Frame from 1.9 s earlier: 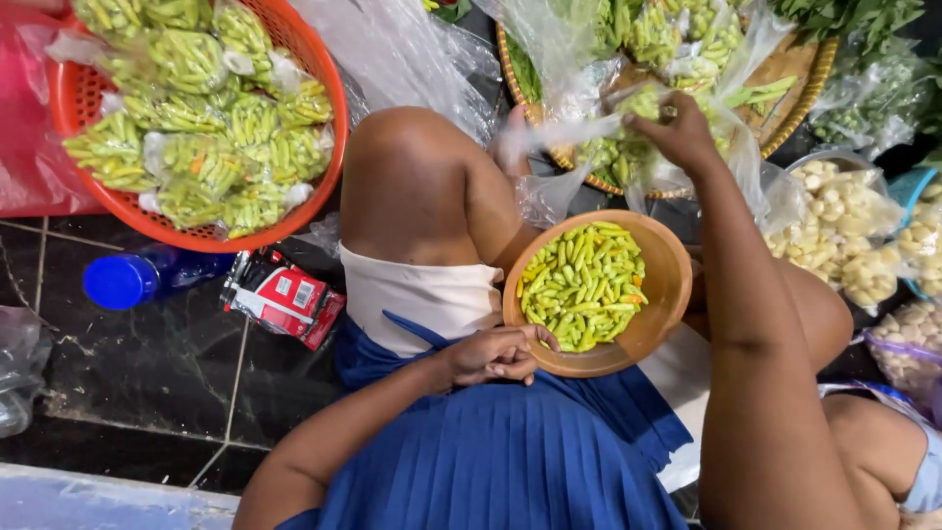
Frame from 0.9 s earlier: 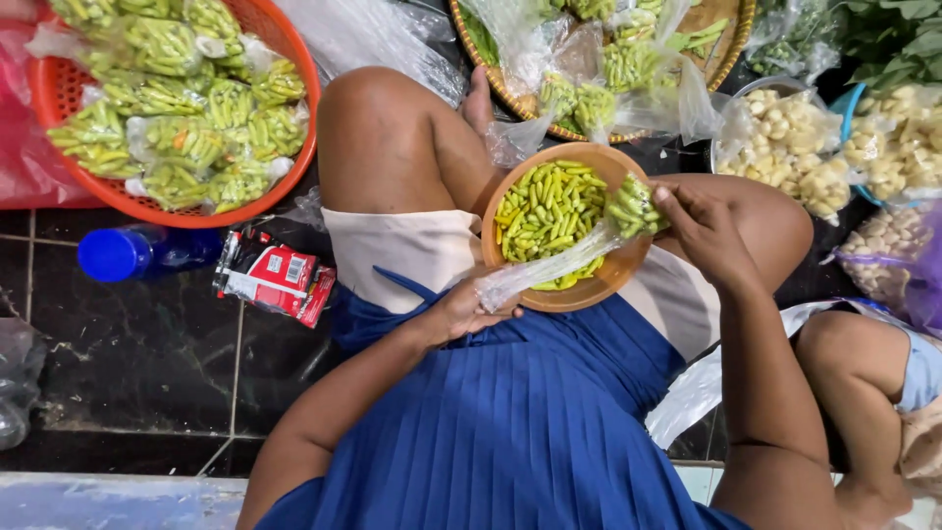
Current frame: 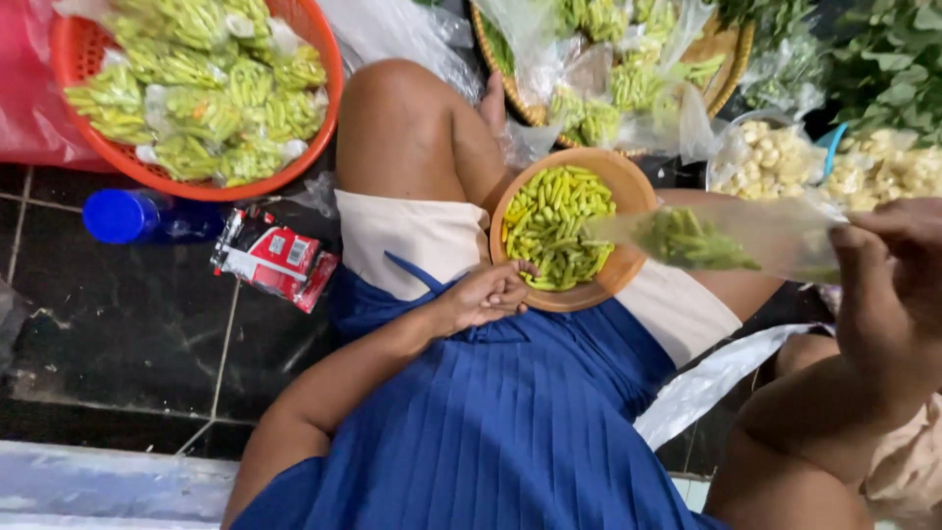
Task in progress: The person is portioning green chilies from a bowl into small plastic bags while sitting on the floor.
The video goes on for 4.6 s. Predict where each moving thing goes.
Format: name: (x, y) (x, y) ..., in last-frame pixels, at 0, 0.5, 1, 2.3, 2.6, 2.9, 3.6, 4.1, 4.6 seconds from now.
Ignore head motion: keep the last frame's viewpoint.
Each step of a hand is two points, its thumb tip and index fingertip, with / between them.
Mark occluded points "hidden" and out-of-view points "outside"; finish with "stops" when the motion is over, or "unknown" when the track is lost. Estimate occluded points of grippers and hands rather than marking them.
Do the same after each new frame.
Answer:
small clear plastic chili bag: (706, 238) (635, 150) (589, 93) hidden hidden hidden hidden hidden hidden
small clear plastic chili bag: (599, 121) (599, 121) hidden (648, 112) (630, 201) (641, 209) (687, 217) (731, 90) outside

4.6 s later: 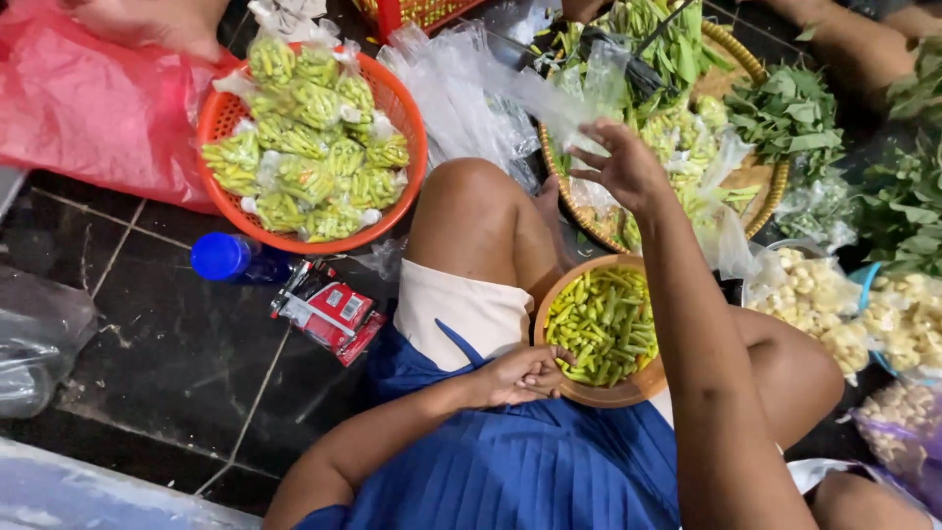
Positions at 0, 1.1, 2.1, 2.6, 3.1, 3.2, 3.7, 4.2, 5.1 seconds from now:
small clear plastic chili bag: (630, 233) (654, 212) (613, 366) (679, 361) (697, 362) (699, 352) (689, 343) (707, 226) hidden
left hand: (553, 367)/(574, 361) (563, 358)/(585, 363) (554, 381)/(574, 382) (554, 366)/(569, 371) (554, 364)/(569, 369) (551, 363)/(564, 370) (548, 365)/(562, 372) (545, 367)/(563, 368) (547, 368)/(566, 387)
right hand: (598, 133)/(600, 131) (667, 213)/(672, 214) (650, 370)/(648, 360) (743, 383)/(763, 374) (783, 377)/(802, 374) (787, 383)/(806, 381) (801, 380)/(807, 382) (900, 297)/(870, 287) (664, 207)/(666, 189)

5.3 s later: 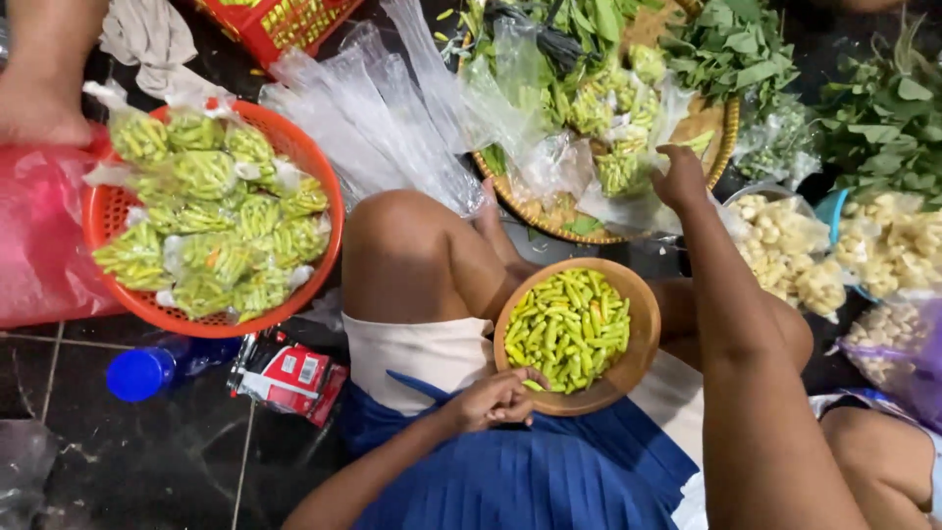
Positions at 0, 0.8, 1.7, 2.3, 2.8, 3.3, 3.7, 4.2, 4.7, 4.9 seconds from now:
small clear plastic chili bag: (621, 169) (680, 201) outside outside outside outside outside outside outside (666, 430)
left hand: (522, 385)/(546, 389) (535, 409)/(561, 405) (538, 390)/(558, 396) (536, 383)/(559, 375) (535, 378)/(560, 374) (535, 387)/(558, 378) (537, 373)/(559, 390) (537, 390)/(558, 401) (527, 414)/(515, 435) (535, 424)/(555, 432)
right hand: (654, 174)/(660, 149) (695, 197)/(691, 181) (725, 434)/(757, 363) (673, 438)/(680, 405) (645, 419)/(657, 394) (656, 429)/(663, 426) (707, 456)/(721, 446) (809, 464)/(823, 459) (898, 412)/(855, 386) (817, 339)/(810, 313)

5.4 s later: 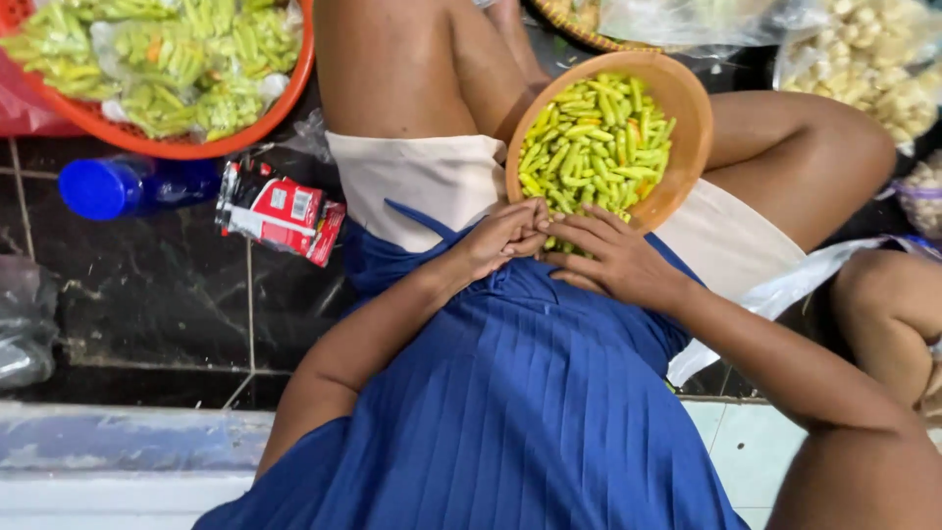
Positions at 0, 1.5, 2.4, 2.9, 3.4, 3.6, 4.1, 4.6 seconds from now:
orange plastic bowl of green chilies: (609, 144) (622, 121) hidden hidden outside stops
handful of loose green chilies: (562, 243) (555, 224) (555, 224) (555, 224) (533, 221) (532, 224) (530, 232) (543, 226)
left hand: (537, 219)/(539, 227) (522, 247)/(537, 259) (516, 242)/(520, 260) (515, 232)/(523, 246) (513, 221)/(524, 235) (516, 226)/(528, 234) (514, 218)/(529, 220) (512, 221)/(529, 218)
right hand: (551, 275)/(544, 254) (691, 87)/(687, 76) (535, 234)/(517, 214) (553, 197)/(547, 201) (539, 230)/(531, 226) (527, 237)/(532, 234) (527, 246)/(538, 242) (552, 252)/(532, 229)

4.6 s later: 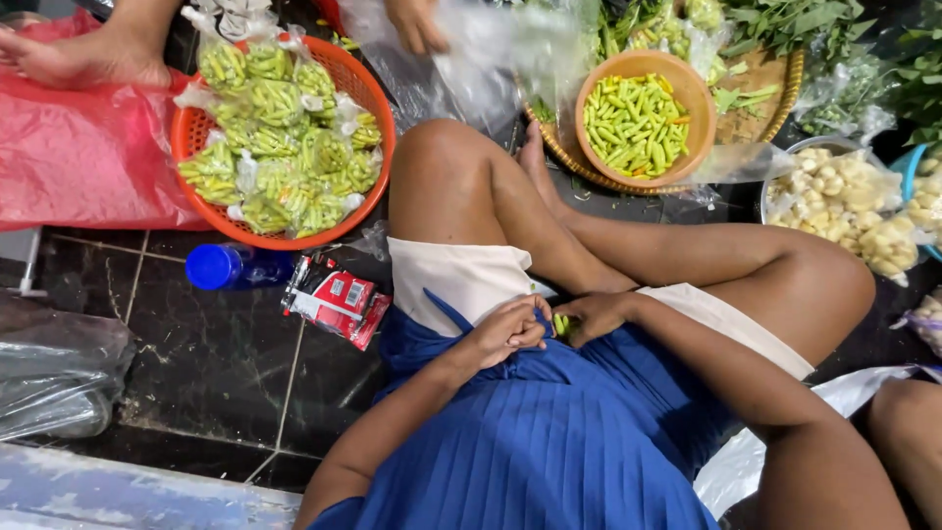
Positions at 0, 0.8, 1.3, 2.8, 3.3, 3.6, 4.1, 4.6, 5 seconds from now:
orange plastic bowl of green chilies: (645, 119) (645, 119) (645, 119) (645, 119) (659, 128) (623, 168) (617, 126) (608, 133) (608, 133)
handful of loose green chilies: (561, 322) (571, 304) hidden hidden hidden hidden hidden hidden hidden
small clear plastic chili bag: hidden hidden hidden hidden hidden (743, 59) (743, 59) (743, 59) (773, 40)
left hand: (534, 317)/(548, 314) (530, 317)/(545, 315) (528, 328)/(538, 341) (534, 317)/(543, 328) (541, 313)/(551, 325) (543, 315)/(554, 327) (534, 319)/(545, 332) (513, 314)/(525, 326) (521, 308)/(534, 320)
right hand: (569, 350)/(552, 329) (563, 322)/(565, 313) (601, 227)/(628, 242) (705, 178)/(712, 170) (680, 167)/(680, 161) (647, 186)/(644, 183) (649, 165)/(652, 161) (652, 150)/(679, 127) (674, 130)/(691, 123)

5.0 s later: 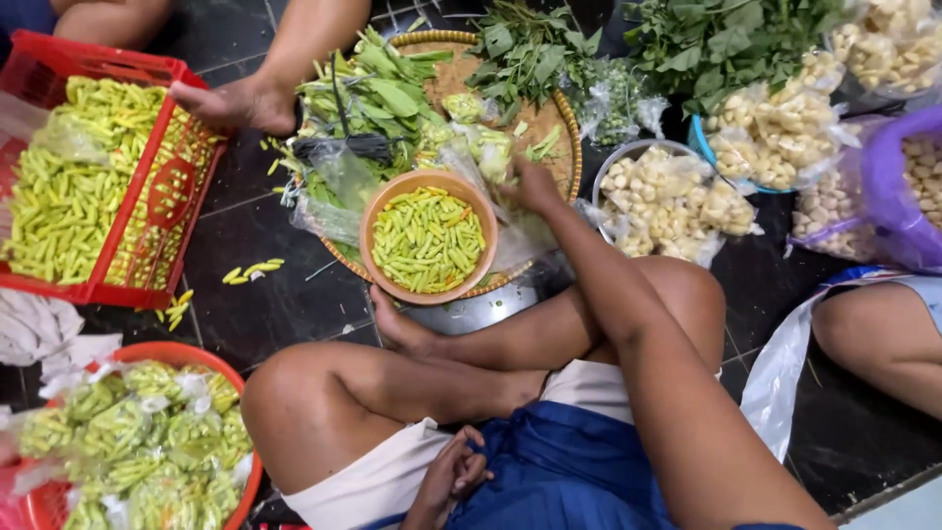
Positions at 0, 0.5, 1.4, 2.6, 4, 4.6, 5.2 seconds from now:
small clear plastic chili bag: (493, 159) (399, 307) (428, 527) (362, 491) (359, 350) (384, 315) (387, 289)
small knotted bag of chilies: hidden hidden hidden hidden (517, 164) (517, 164) (538, 167)
left hand: (464, 440)/(482, 445) (499, 449)/(513, 449) (527, 469)/(529, 454) (506, 446)/(506, 416) (485, 362)/(480, 342) (482, 356)/(474, 332) (481, 355)/(472, 321)
right hand: (506, 189)/(514, 177) (513, 239)/(504, 222) (539, 440)/(527, 437) (474, 442)/(482, 439) (558, 232)/(562, 231) (548, 169)/(537, 156) (535, 154)/(532, 138)

